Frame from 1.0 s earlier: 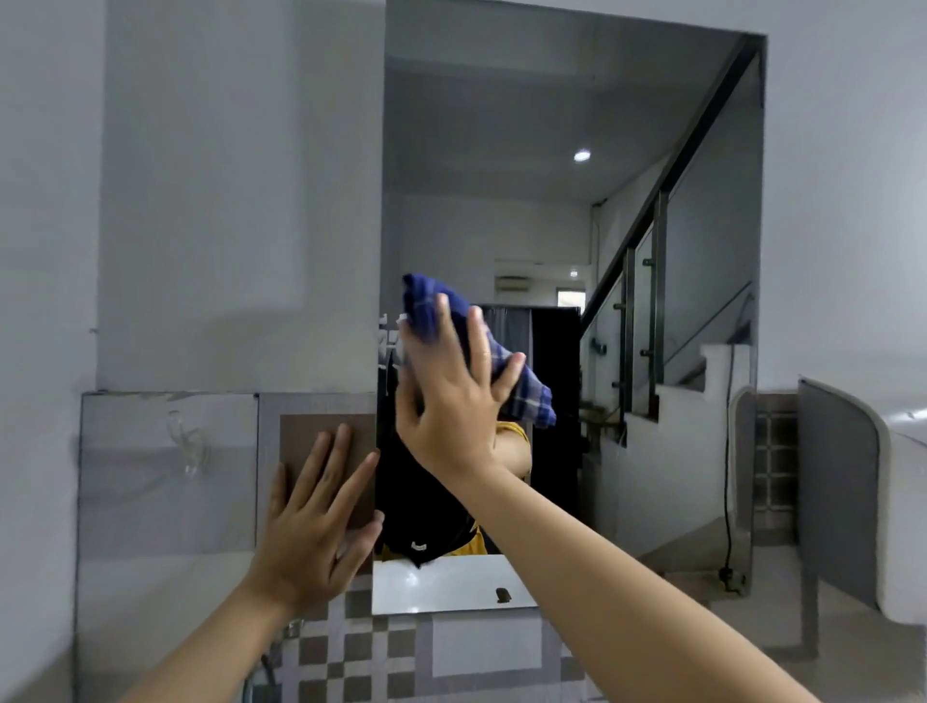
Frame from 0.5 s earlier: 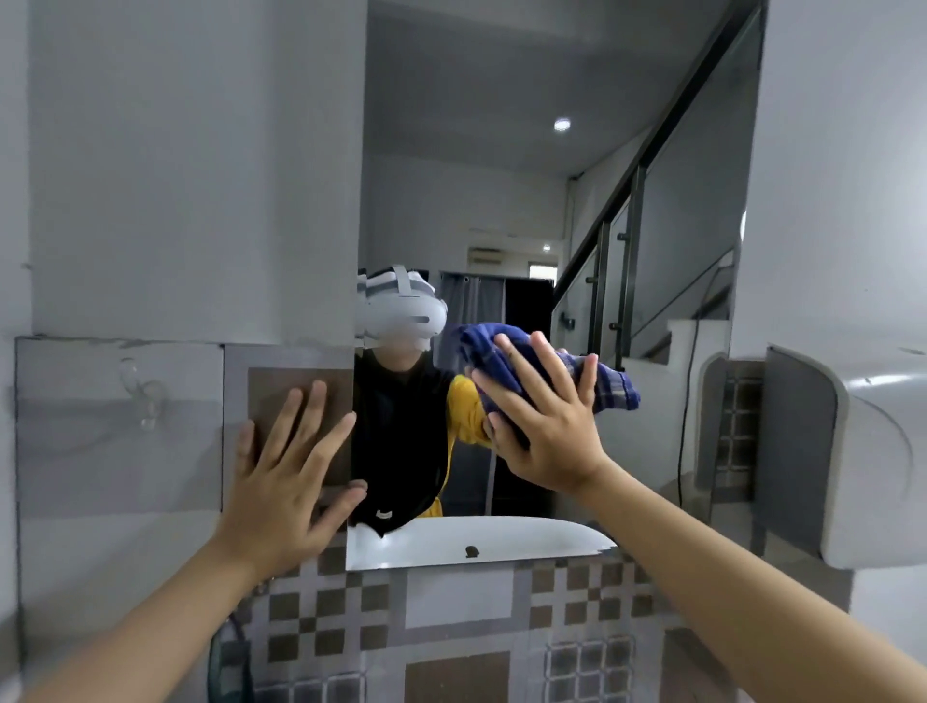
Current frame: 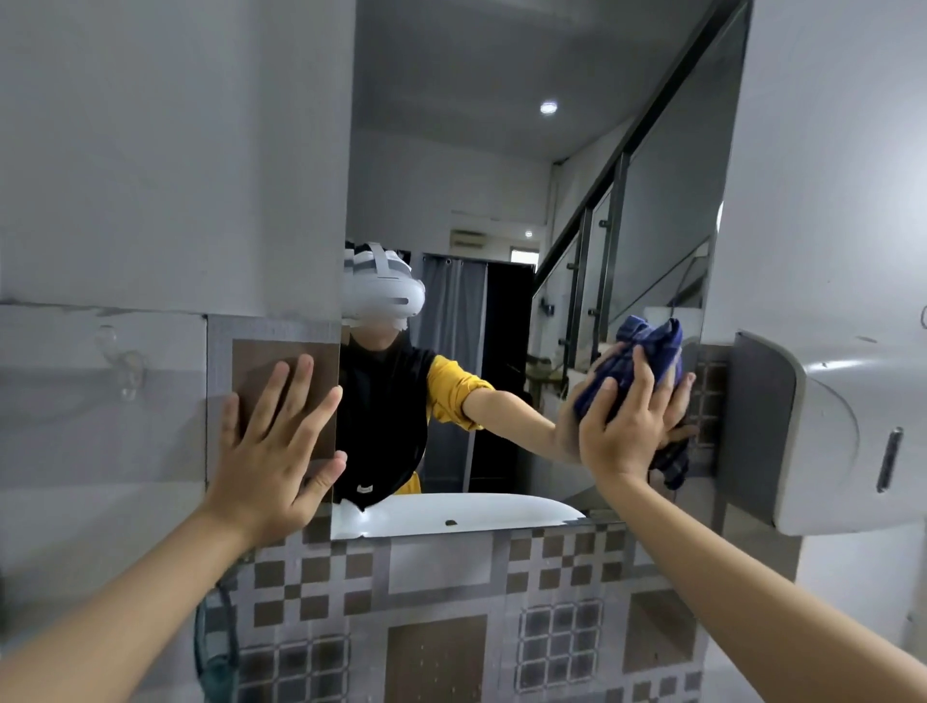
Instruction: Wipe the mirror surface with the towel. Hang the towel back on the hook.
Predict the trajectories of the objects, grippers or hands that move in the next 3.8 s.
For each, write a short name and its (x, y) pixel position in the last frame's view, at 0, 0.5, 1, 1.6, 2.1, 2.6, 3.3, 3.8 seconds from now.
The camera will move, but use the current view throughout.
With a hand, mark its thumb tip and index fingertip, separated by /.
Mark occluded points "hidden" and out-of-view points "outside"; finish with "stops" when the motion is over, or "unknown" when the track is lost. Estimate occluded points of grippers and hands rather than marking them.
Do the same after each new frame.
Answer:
blue plaid towel: (643, 388) (423, 390) (502, 445) (580, 487) (394, 496) (208, 530) (76, 469) (114, 409)
left hand: (346, 456)/(337, 389) (319, 460)/(326, 383) (319, 459)/(325, 387) (317, 459)/(323, 384) (283, 462)/(285, 407) (162, 456)/(206, 440) (31, 394)/(29, 373) (59, 347)/(67, 321)
right hand: (610, 380)/(634, 349) (366, 413)/(371, 363) (460, 467)/(455, 424) (551, 478)/(590, 458) (349, 509)/(393, 464) (225, 492)/(225, 442) (108, 383)/(109, 348) (137, 359)/(160, 321)

